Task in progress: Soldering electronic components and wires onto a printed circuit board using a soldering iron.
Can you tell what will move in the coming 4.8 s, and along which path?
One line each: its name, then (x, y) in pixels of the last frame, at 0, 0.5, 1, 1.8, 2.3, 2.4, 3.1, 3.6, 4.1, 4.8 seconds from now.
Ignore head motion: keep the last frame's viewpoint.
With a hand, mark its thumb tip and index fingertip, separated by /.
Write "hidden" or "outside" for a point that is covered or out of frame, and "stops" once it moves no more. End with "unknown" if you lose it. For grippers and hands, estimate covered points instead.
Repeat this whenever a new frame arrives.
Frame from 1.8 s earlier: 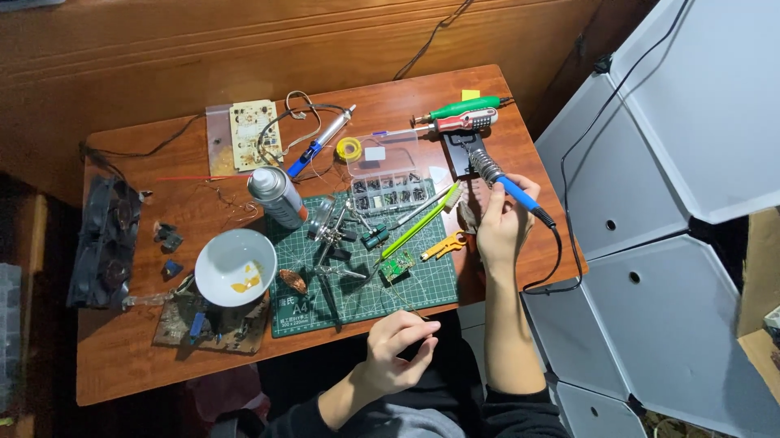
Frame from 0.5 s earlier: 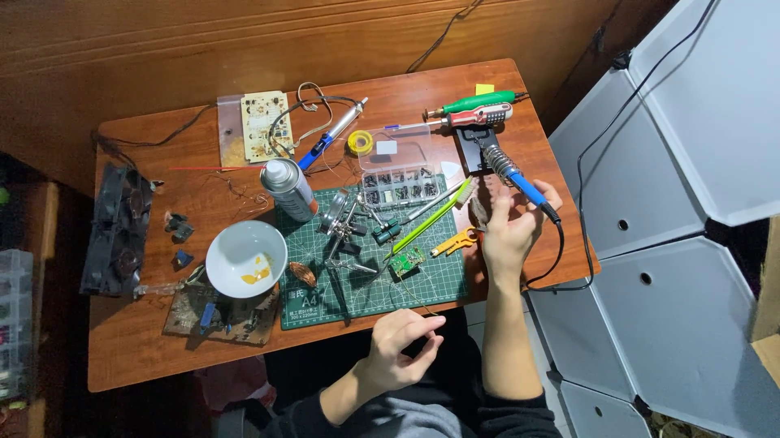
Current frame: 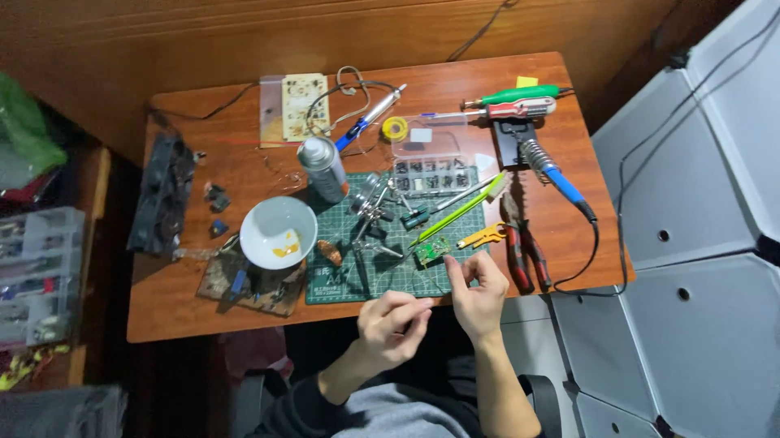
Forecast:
small green circuit board: (431, 249) (431, 249) (433, 251) (445, 262) (425, 259) stops
left hand: (426, 309)/(430, 302) (373, 272)/(375, 267) (377, 250)/(383, 246) (380, 247)/(381, 250) (381, 246)/(379, 254) (381, 245)/(379, 253) (381, 243)/(378, 255) (382, 244)/(387, 247) (386, 238)/(387, 249) (378, 251)/(383, 241)
right hand: (450, 258)/(469, 285) (451, 263)/(453, 260) (452, 251)/(453, 257) (465, 265)/(461, 278) (448, 260)/(446, 274) (447, 259)/(445, 272) (440, 259)/(438, 273) (454, 256)/(445, 267) stops

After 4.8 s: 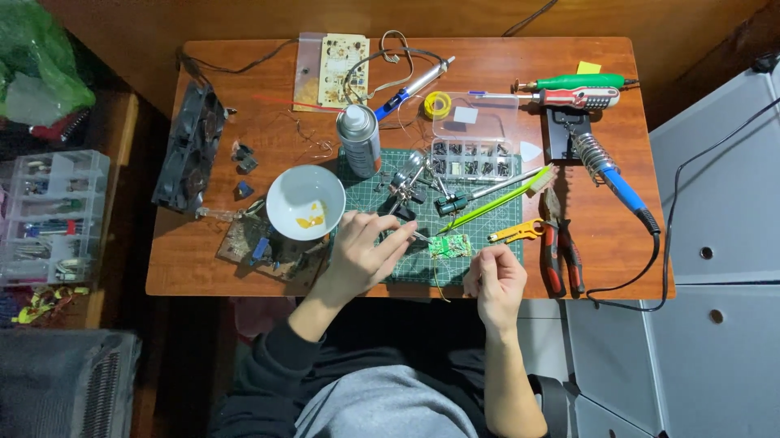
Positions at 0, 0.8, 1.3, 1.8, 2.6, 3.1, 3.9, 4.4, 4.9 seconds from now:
left hand: (408, 235)/(415, 225) (407, 237)/(421, 235) (398, 235)/(421, 234) (395, 235)/(421, 233) (424, 275)/(435, 255) (455, 351)/(484, 280) (471, 345)/(470, 336) (459, 332)/(468, 326) (458, 414)/(478, 331)
right hand: (488, 251)/(477, 263) (492, 254)/(476, 263) (493, 253)/(476, 262) (492, 253)/(475, 264) (482, 325)/(487, 280) (429, 252)/(472, 241) (462, 352)/(464, 322) (471, 341)/(456, 309) (485, 368)/(479, 310)

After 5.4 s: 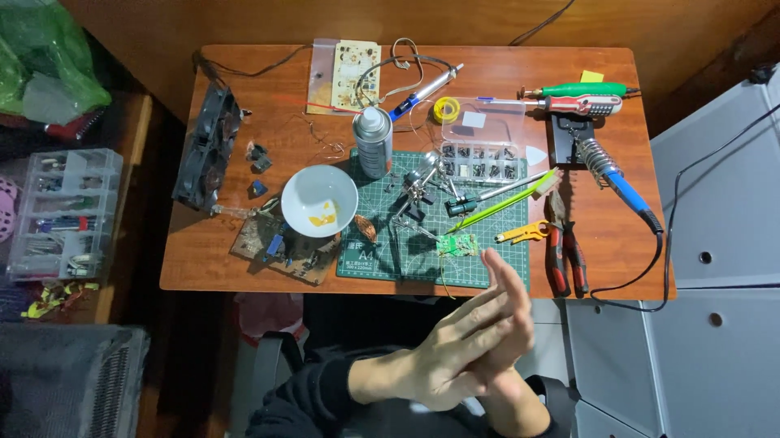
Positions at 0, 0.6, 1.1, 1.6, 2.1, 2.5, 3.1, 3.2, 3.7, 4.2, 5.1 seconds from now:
long thin wire: (327, 145) (327, 145) (403, 142) (415, 134) (415, 131) (417, 129) (415, 127) (414, 127) (423, 127) (432, 117) (549, 48)
left hand: (480, 378)/(512, 318) (492, 324)/(502, 313) (499, 323)/(508, 312) (487, 316)/(495, 305) (469, 283)/(473, 271) (462, 282)/(467, 271) (453, 285)/(457, 274) (453, 288)/(456, 278) (458, 289)/(461, 279) (436, 269)/(441, 258) (447, 282)/(452, 271)
right hand: (506, 378)/(518, 315) (486, 173)/(478, 173) (456, 173)/(457, 186) (469, 156)/(472, 166) (479, 155)/(478, 149) (496, 139)/(483, 146) (459, 147)/(455, 131) (459, 148)/(454, 135) (477, 140)/(477, 138) (487, 115)/(490, 118) (610, 52)/(613, 65)

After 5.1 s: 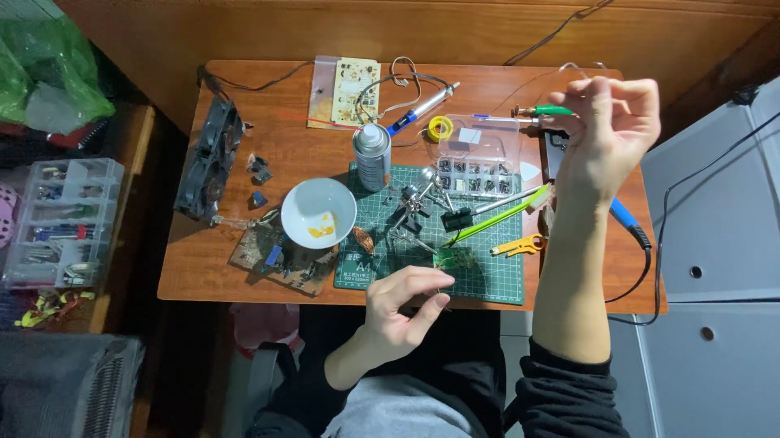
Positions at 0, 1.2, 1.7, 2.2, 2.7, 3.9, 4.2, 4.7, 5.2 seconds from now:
long thin wire: (542, 75) (634, 253) (598, 252) (478, 280) (422, 220) (321, 244) (324, 258) (359, 298) (355, 318)
left hand: (445, 295)/(450, 284) (556, 280)/(558, 243) (550, 283)/(556, 294) (423, 267)/(441, 281) (391, 255)/(408, 267) (361, 275)/(381, 284) (338, 284)/(353, 293) (342, 302)/(355, 316) (347, 322)/(341, 331)
right hand: (600, 79)/(603, 91) (681, 285)/(682, 298) (666, 256)/(668, 260) (516, 274)/(515, 269) (461, 192)/(455, 185) (398, 214)/(365, 188) (372, 284)/(355, 260) (397, 295)/(379, 291) (382, 308)/(391, 303)

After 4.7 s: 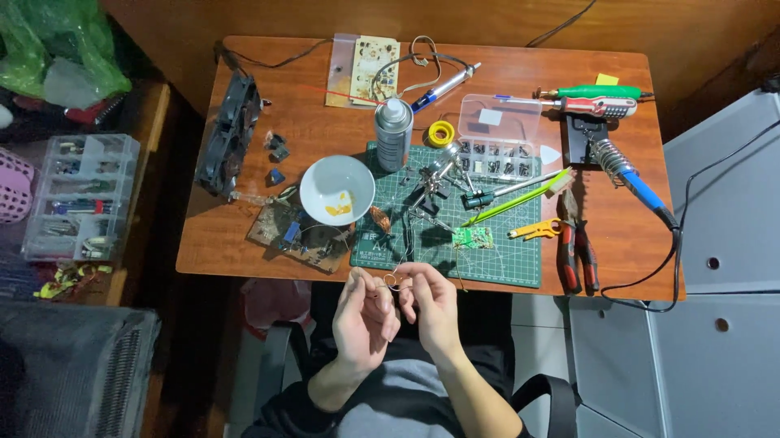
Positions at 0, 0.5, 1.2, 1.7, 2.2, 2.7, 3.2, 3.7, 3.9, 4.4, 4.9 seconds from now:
yellow wire stripper: (535, 227) (535, 227) (535, 227) (535, 227) (535, 227) (535, 227) (533, 231) (528, 233) (527, 235) (550, 240) (487, 283)
long thin wire: (378, 275) (374, 295) (404, 283) (372, 294) (373, 286) (375, 293) (386, 291) (386, 290) (387, 290) (388, 286) (394, 287)
left hand: (361, 279)/(374, 292) (366, 297)/(359, 307) (436, 279)/(434, 279) (460, 300)/(458, 299) (455, 294)/(457, 291) (459, 279)/(460, 281) (466, 273)/(468, 278) (468, 271)/(469, 276) (468, 273)/(469, 276) (466, 269)/(468, 271) (475, 273)/(475, 272)
right hand: (416, 273)/(397, 269) (401, 285)/(409, 280) (426, 301)/(426, 298) (471, 291)/(464, 294) (484, 293)/(475, 295) (475, 283)/(476, 283) (541, 246)/(542, 223) (520, 244)/(521, 226) (521, 242)/(519, 231) (541, 248)/(542, 231) (492, 292)/(484, 272)

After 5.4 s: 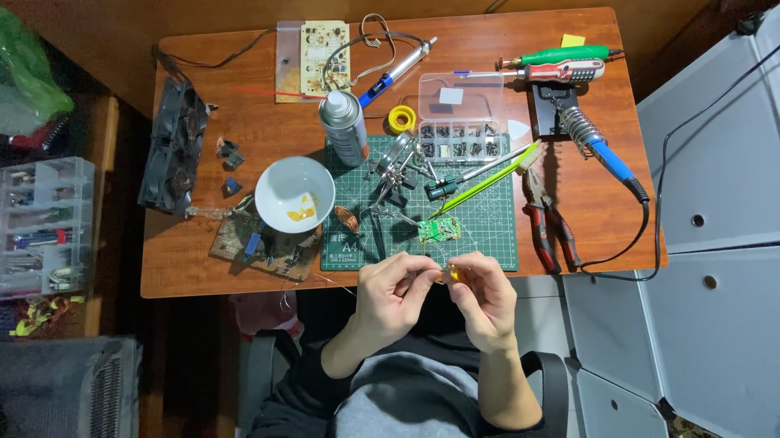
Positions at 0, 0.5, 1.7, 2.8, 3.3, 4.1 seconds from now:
yellow wire stripper: (455, 274) (455, 276) (458, 267) (465, 259) (530, 235) (383, 287)
long thin wire: (353, 293) (354, 293) (358, 298) (350, 311) (330, 307) (299, 302)
left hand: (436, 267)/(438, 270) (437, 267)/(440, 272) (441, 275)/(444, 280) (431, 270)/(402, 309) (383, 266)/(354, 299) (285, 230)/(299, 226)
right hand: (456, 281)/(450, 260) (459, 284)/(462, 260) (457, 278)/(454, 275) (466, 267)/(460, 269) (530, 246)/(533, 249) (399, 299)/(396, 299)

